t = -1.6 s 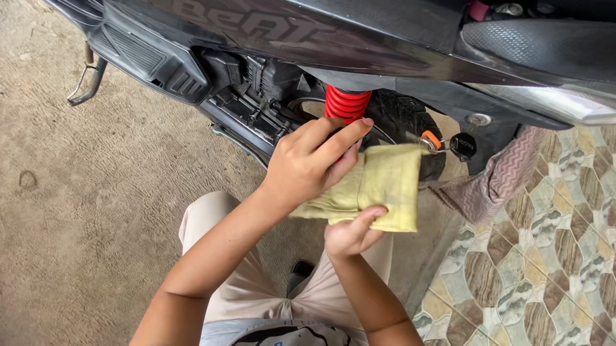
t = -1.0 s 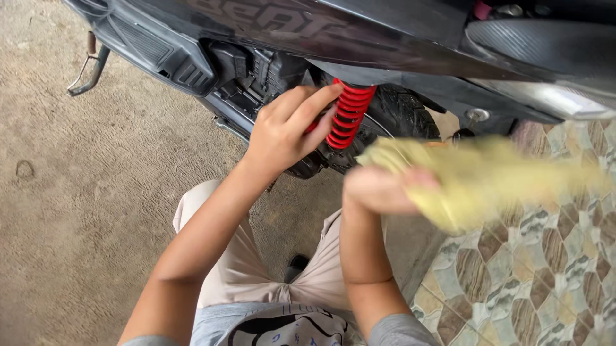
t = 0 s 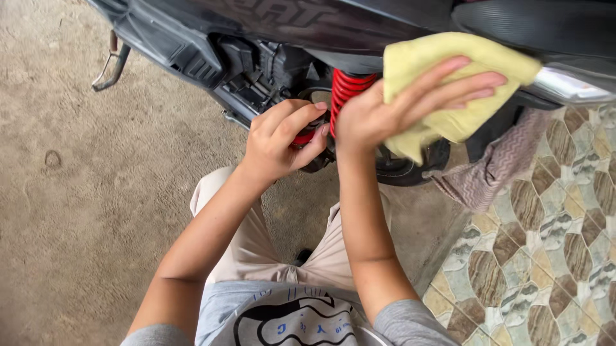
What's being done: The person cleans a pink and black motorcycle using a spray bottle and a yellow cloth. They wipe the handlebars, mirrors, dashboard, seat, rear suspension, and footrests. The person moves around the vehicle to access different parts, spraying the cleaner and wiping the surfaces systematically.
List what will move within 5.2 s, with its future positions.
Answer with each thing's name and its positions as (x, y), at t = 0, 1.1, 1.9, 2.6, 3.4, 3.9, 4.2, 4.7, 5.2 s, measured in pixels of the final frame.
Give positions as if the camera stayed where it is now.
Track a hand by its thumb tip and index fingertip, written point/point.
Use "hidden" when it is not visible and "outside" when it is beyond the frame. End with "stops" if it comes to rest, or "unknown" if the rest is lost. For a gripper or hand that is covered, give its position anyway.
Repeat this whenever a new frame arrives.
yellow cloth: (448, 86) (379, 70) (372, 152) (392, 127) (392, 117) (382, 141) (527, 148) (336, 89) (416, 58)
red and black spray bottle: (304, 134) (291, 127) (348, 137) (352, 128) (357, 116) (358, 131) (345, 97) (270, 106) (278, 109)
left hand: (327, 124)/(316, 103) (324, 123)/(302, 89) (347, 156)/(392, 87) (371, 138)/(420, 71) (367, 137)/(384, 82) (369, 152)/(389, 116) (389, 102)/(387, 61) (303, 102)/(296, 69) (297, 110)/(277, 72)
right hand: (394, 83)/(452, 69) (331, 95)/(367, 59) (486, 88)/(614, 74) (478, 98)/outside (387, 157)/(406, 141) (332, 152)/(376, 147) (449, 132)/(532, 138) (309, 118)/(331, 83) (365, 77)/(378, 45)

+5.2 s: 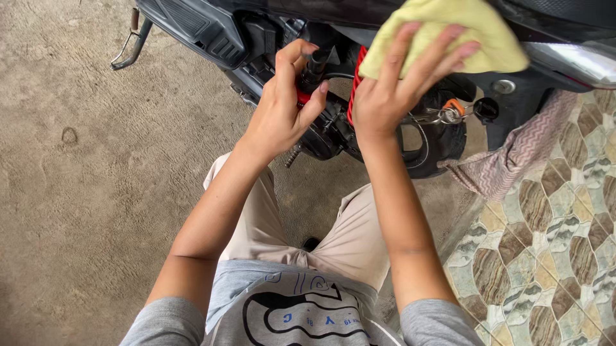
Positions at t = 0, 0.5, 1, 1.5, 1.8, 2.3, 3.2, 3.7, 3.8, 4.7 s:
yellow cloth: (448, 38) (349, 110) (452, 73) (345, 35) (316, 101) (448, 55) (362, 150) (450, 57) (394, 53) (308, 100)
red and black spray bottle: (307, 85) (303, 96) (309, 103) (275, 109) (274, 111) (312, 101) (338, 79) (294, 89) (290, 89) (278, 119)
left hand: (325, 86)/(309, 46) (322, 88)/(311, 54) (329, 90)/(325, 58) (293, 98)/(286, 66) (293, 102)/(287, 70) (335, 89)/(327, 53) (360, 64)/(355, 31) (316, 74)/(302, 43) (308, 77)/(295, 46) (289, 111)/(281, 92)
right hand: (393, 57)/(411, 23) (356, 125)/(354, 104) (414, 92)/(462, 79) (301, 57)/(312, 23) (328, 107)/(332, 71) (402, 58)/(432, 30) (375, 149)/(391, 120) (393, 64)/(405, 35) (362, 57)/(363, 28) (310, 132)/(306, 106)

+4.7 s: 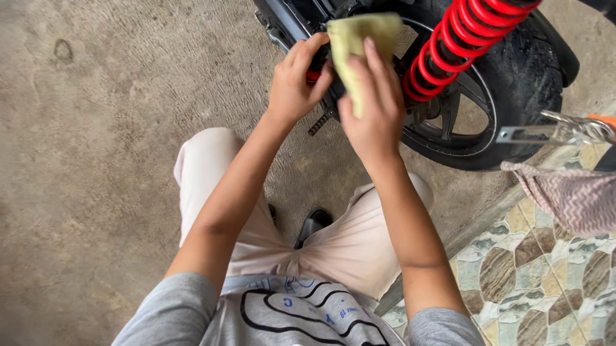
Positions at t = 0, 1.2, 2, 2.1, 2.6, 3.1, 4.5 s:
yellow cloth: (361, 50) (327, 50) (342, 35) (333, 32) (380, 113) (363, 129) (325, 125)
red and black spray bottle: (315, 70) (299, 71) (245, 60) (243, 53) (282, 67) (282, 104) (287, 117)
left hand: (331, 61)/(327, 31) (309, 64)/(307, 36) (250, 50)/(264, 31) (249, 47)/(263, 28) (283, 66)/(297, 52) (290, 106)/(297, 90) (295, 121)/(307, 107)
right hand: (352, 95)/(356, 58) (337, 76)/(318, 57) (341, 41)/(335, 17) (331, 26)/(329, 5) (407, 88)/(408, 100) (375, 119)/(387, 111) (318, 133)/(331, 114)

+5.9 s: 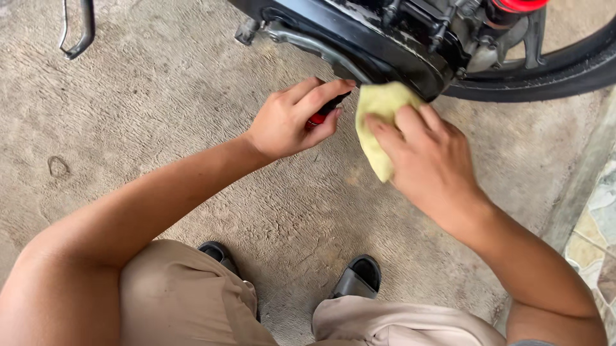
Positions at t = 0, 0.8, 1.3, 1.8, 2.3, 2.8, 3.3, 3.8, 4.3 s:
yellow cloth: (383, 120) (434, 71) (323, 48) (319, 70) (394, 82) (346, 50) (341, 72) (366, 69) (309, 31)
red and black spray bottle: (321, 112) (336, 103) (233, 61) (240, 60) (236, 66) (236, 53) (263, 63) (268, 89) (246, 80)
left hand: (334, 113)/(347, 82) (338, 98)/(365, 77) (252, 54)/(231, 23) (256, 55)/(238, 21) (254, 58)/(238, 23) (251, 39)/(231, 6) (280, 51)/(268, 23) (284, 86)/(278, 53) (265, 77)/(251, 49)
right hand: (385, 146)/(367, 118) (446, 94)/(450, 48) (289, 57)/(282, 51) (323, 94)/(297, 88) (386, 115)/(387, 110) (336, 91)/(335, 74) (336, 102)/(318, 64) (349, 115)/(347, 82) (304, 71)/(286, 46)

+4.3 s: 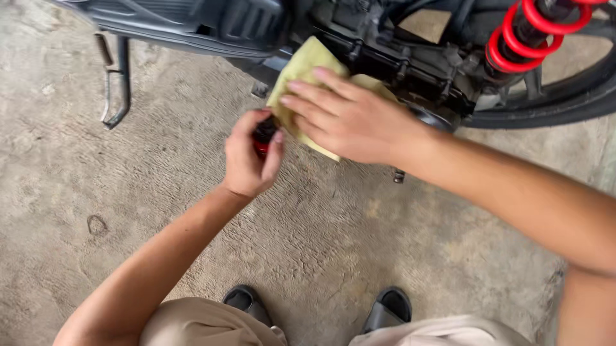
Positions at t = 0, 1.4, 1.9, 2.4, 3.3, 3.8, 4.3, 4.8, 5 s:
yellow cloth: (318, 94) (452, 149) (460, 128) (407, 165) (350, 209) (352, 183) (342, 154) (336, 118) (356, 125)
red and black spray bottle: (263, 140) (290, 161) (299, 159) (304, 161) (321, 173) (322, 166) (313, 148) (292, 132) (298, 146)
left hand: (280, 134)/(267, 114) (308, 154)/(298, 137) (317, 153)/(312, 130) (325, 155)/(319, 132) (338, 179)/(335, 147) (334, 167)/(340, 140) (328, 157)/(339, 130) (306, 132)/(299, 107) (310, 147)/(310, 121)
right hand: (315, 129)/(297, 109) (487, 122)/(496, 101) (480, 111)/(488, 88) (408, 176)/(403, 159) (345, 191)/(342, 174) (350, 178)/(366, 149) (328, 185)/(315, 170) (328, 138)/(322, 123) (348, 143)/(346, 133)

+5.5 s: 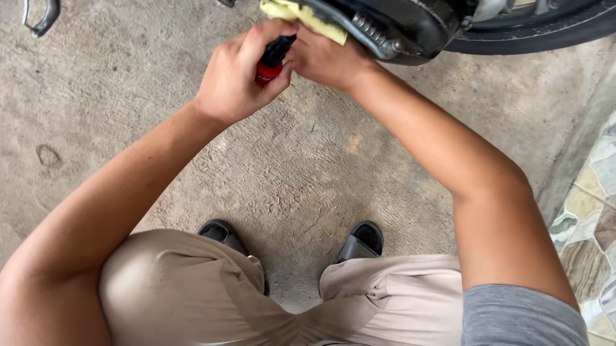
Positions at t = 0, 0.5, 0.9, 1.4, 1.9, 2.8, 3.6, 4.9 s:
yellow cloth: (303, 17) (420, 87) (425, 15) (356, 119) outside outside outside outside
red and black spray bottle: (271, 63) (308, 70) (318, 74) (273, 71) outside outside outside outside
left hand: (291, 66)/(288, 24) (326, 72)/(330, 41) (339, 73)/(344, 36) (298, 74)/(297, 33) outside outside outside outside
right hand: (292, 46)/(294, 43) (393, 113)/(396, 105) (398, 52)/(416, 33) (356, 138)/(359, 124) outside outside outside (65, 15)/outside

